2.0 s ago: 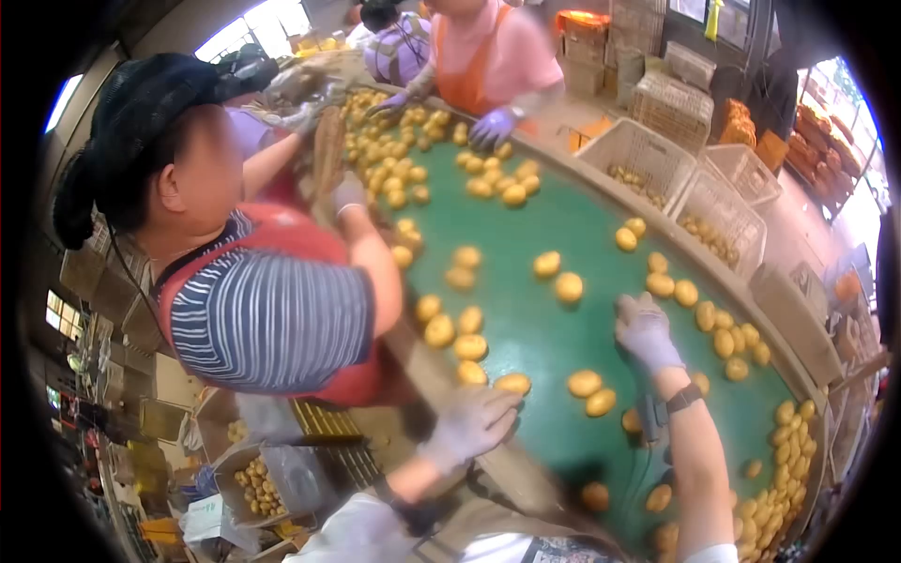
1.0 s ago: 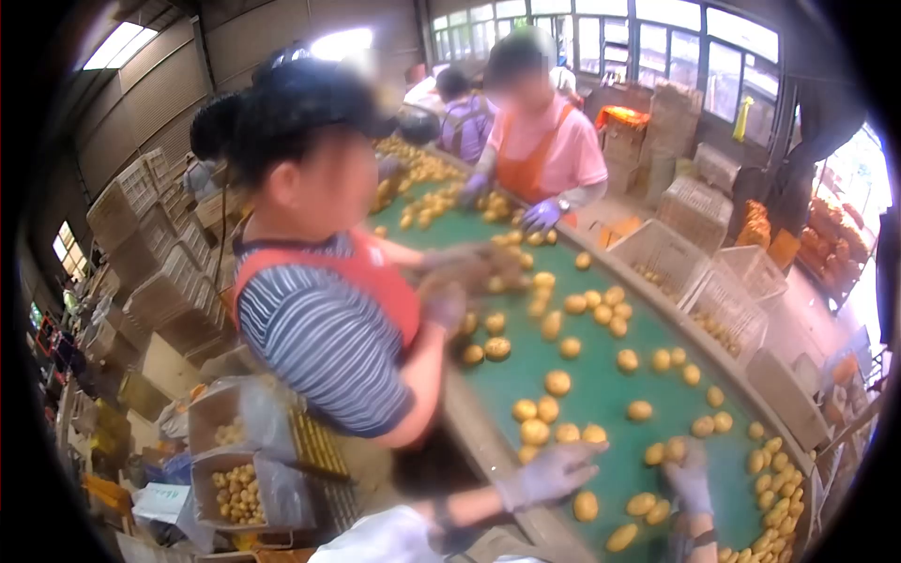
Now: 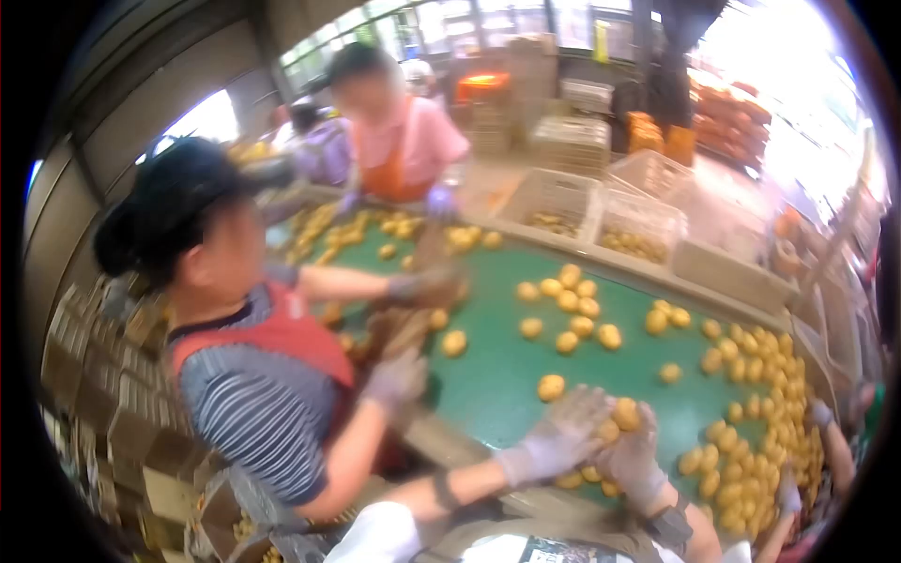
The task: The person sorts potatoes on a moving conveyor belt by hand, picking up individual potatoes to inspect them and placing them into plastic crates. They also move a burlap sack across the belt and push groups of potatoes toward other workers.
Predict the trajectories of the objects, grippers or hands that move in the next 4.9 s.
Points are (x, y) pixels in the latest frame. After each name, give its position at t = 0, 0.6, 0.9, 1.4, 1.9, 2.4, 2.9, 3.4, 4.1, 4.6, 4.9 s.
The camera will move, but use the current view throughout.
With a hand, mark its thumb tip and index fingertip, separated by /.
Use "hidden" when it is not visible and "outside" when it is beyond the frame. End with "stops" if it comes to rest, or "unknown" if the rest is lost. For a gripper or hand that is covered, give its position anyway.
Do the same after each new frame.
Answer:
handful of yellow potatoes: hidden hidden hidden hidden hidden hidden hidden (494, 390) (480, 389) (448, 411) (482, 385)
pair of yellow potatoes: hidden hidden hidden hidden hidden hidden hidden hidden hidden (534, 357) (586, 362)
left hand: (594, 441)/(609, 405) (483, 427)/(483, 399) (481, 435)/(480, 418) (482, 428)/(482, 421) (486, 422)/(485, 417) (477, 428)/(476, 422) (479, 416)/(483, 404) (481, 370)/(504, 366) (453, 374)/(486, 364) (417, 396)/(447, 385) (511, 392)/(499, 358)
right hand: (635, 422)/(610, 399) (822, 321)/(831, 309) (630, 430)/(631, 404) (682, 385)/(681, 363) (667, 414)/(674, 377) (628, 387)/(637, 347) (551, 331)/(557, 312) (578, 271)/(579, 263) (527, 307)/(524, 288) (532, 368)/(535, 350) (617, 350)/(580, 342)

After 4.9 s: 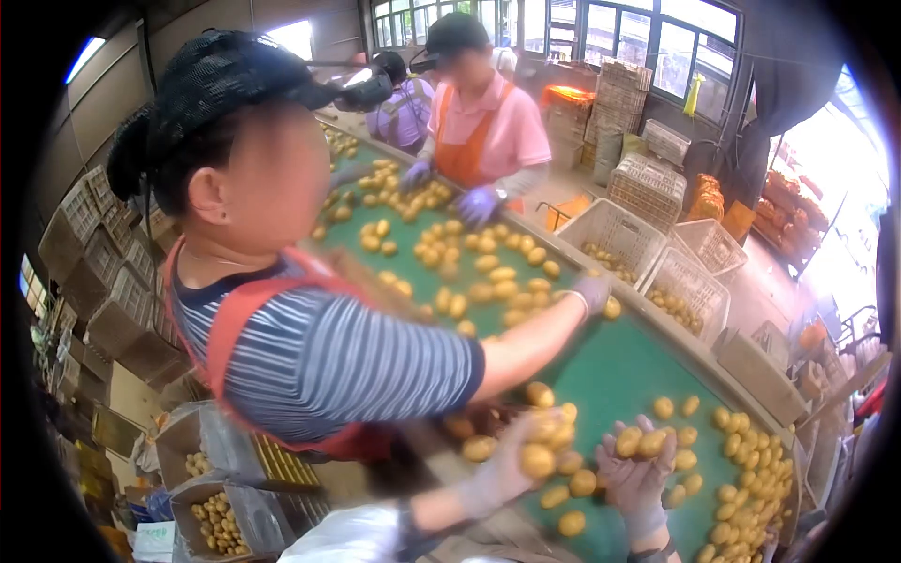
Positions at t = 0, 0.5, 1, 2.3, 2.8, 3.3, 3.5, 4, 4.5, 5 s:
handful of yellow potatoes: (542, 443) (629, 488) (620, 466) (586, 483) (675, 522) (712, 536) (793, 521) hidden hidden hidden
left hand: (572, 460)/(566, 418) (624, 507)/(651, 471) (615, 522)/(649, 494) (576, 528)/(597, 499) (645, 557)/(677, 539) outside/(711, 556) (765, 537)/(792, 527) (752, 482)/(777, 458) outside (443, 347)/(447, 324)
right hand: (673, 440)/(640, 420) (640, 484)/(625, 454) (654, 473)/(623, 448) (588, 497)/(563, 466) (680, 507)/(665, 479) (717, 537)/(704, 517) (813, 492)/(811, 475) (810, 466)/(807, 465) (731, 465)/(733, 461) (564, 395)/(553, 366)

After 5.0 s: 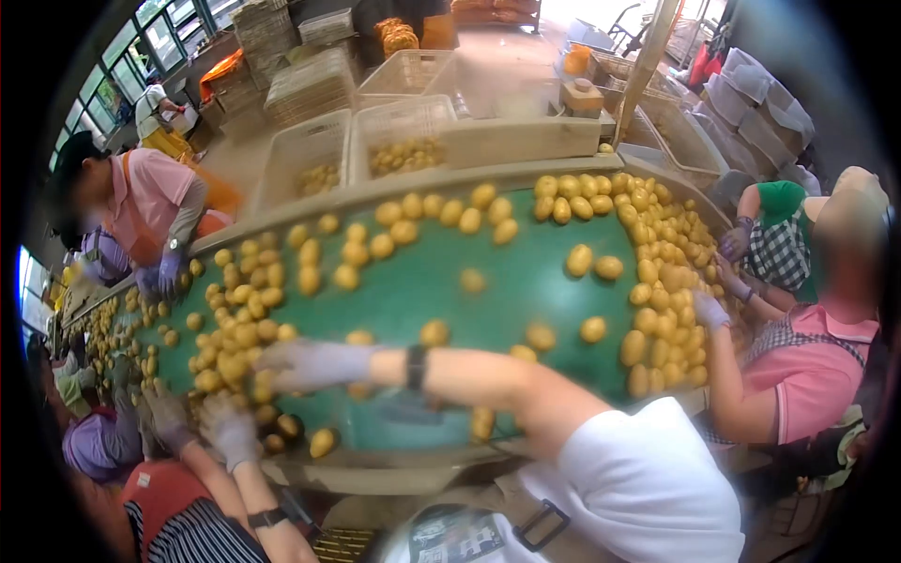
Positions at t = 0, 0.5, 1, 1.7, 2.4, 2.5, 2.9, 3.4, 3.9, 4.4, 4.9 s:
yellow potato: hidden (536, 230) (694, 86) hidden hidden hidden hidden hidden hidden hidden hidden
yellow potato: hidden hidden hidden hidden hidden hidden hidden (563, 305) (699, 97) hidden hidden
left hand: (235, 409)/(219, 392) (454, 392)/(455, 362) (477, 415)/(479, 378) (305, 412)/(292, 388) (286, 425)/(278, 408) (300, 416)/(289, 398) (351, 390)/(340, 364) (452, 219)/(457, 197) (359, 365)/(370, 348) (491, 330)/(469, 264) (471, 437)/(465, 416)
right hand: (275, 389)/(261, 366) (533, 223)/(536, 204) (687, 94)/(708, 77) (527, 294)/(520, 273) (431, 250)/(430, 236) (408, 235)/(398, 219) (433, 255)/(429, 224) (563, 334)/(551, 312) (681, 106)/(706, 91) (525, 304)/(515, 240) (517, 256)/(534, 221)

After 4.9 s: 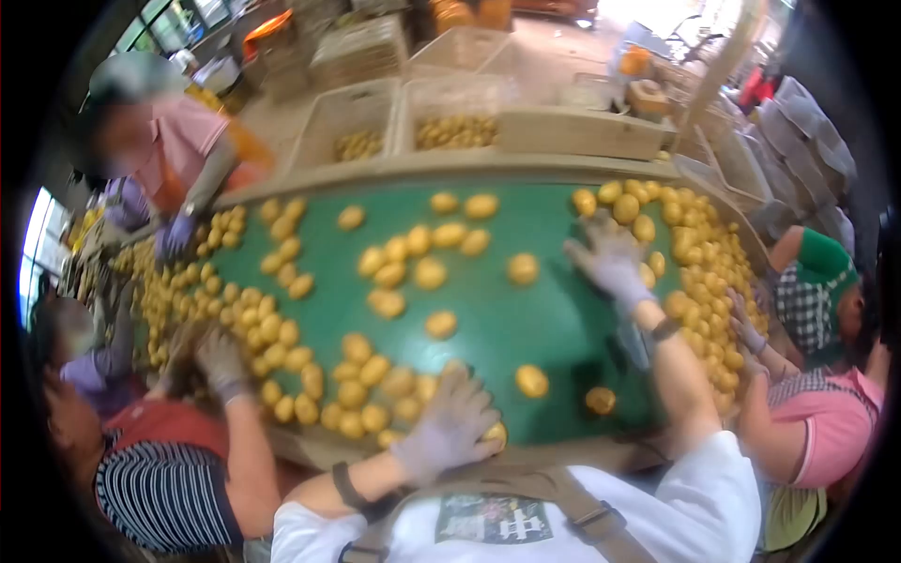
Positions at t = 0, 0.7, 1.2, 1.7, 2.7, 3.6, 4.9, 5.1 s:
yellow potato: hidden hidden hidden hidden hidden hidden (338, 313) (470, 323)
left hand: (495, 441)/(492, 417) (469, 448)/(473, 436) (344, 398)/(335, 370) (409, 415)/(405, 385) (383, 361)/(379, 330) (363, 376)/(352, 346) (340, 320)/(339, 285) (472, 336)/(480, 289)
right hand: (570, 253)/(591, 218) (512, 246)/(505, 228) (520, 264)/(524, 240) (561, 314)/(562, 285) (562, 247)/(562, 229) (534, 283)/(527, 261) (610, 348)/(608, 321) (606, 344)/(605, 304)

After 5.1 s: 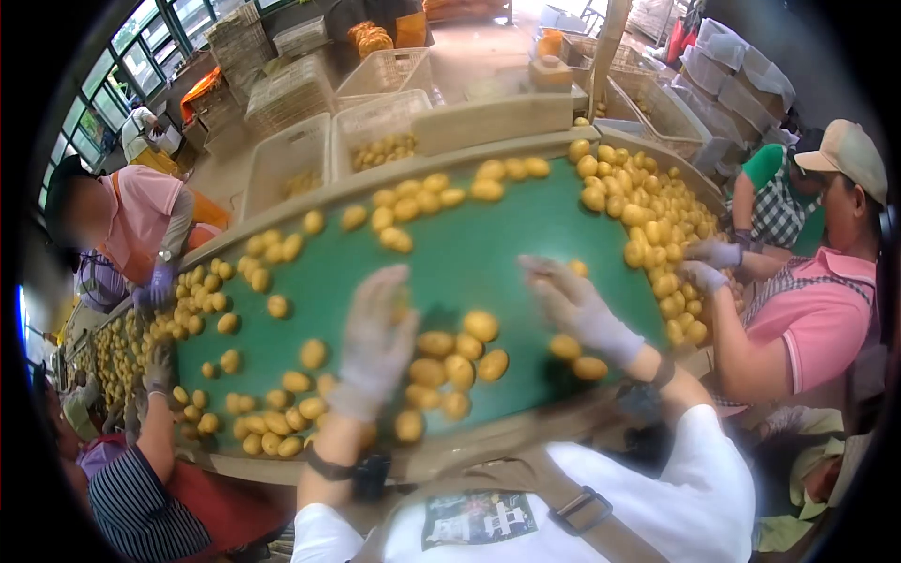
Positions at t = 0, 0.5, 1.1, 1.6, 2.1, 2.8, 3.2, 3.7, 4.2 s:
yellow potato: (400, 303) (434, 293) hidden hidden hidden hidden hidden hidden hidden
yellow potato: hidden hidden hidden hidden hidden hidden hidden (394, 298) (659, 64)
left hand: (406, 315)/(400, 271) (456, 324)/(407, 262) (486, 419)/(496, 389) (275, 419)/(260, 397) (397, 417)/(396, 386) (428, 398)/(427, 366) (426, 398)/(423, 368) (335, 424)/(331, 412) (340, 401)/(323, 372)
right hand: (535, 296)/(527, 262) (427, 306)/(409, 280) (573, 144)/(591, 121) (515, 304)/(499, 271) (475, 251)/(469, 239) (373, 234)/(381, 206) (366, 267)/(347, 242) (396, 311)/(389, 293) (641, 105)/(656, 93)

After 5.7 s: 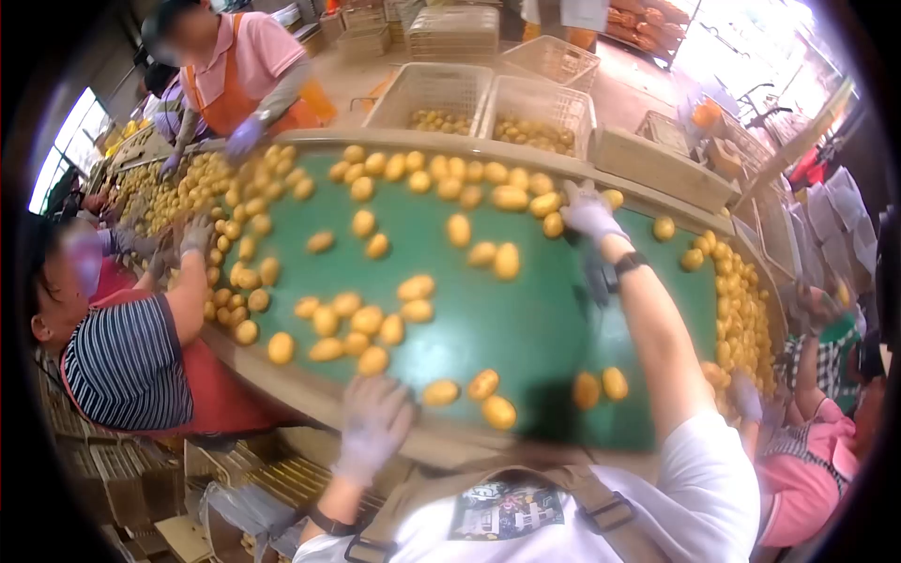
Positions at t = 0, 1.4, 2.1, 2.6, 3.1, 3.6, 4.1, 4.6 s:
small bunch of potatoes: hidden hidden hidden hidden (517, 421) (594, 382) (592, 404) (600, 372)
left hand: (404, 407)/(407, 390) (366, 441)/(389, 447) (304, 399)/(315, 384) (474, 420)/(458, 387) (489, 418)/(492, 393) (444, 344)/(441, 332) (448, 384)/(446, 378) (572, 402)/(581, 387)
right hand: (562, 211)/(567, 191) (805, 238)/(827, 232) (613, 413)/(619, 368) (566, 308)/(564, 285) (517, 429)/(507, 400) (608, 369)/(591, 365) (613, 392)/(585, 384) (610, 366)/(582, 350)

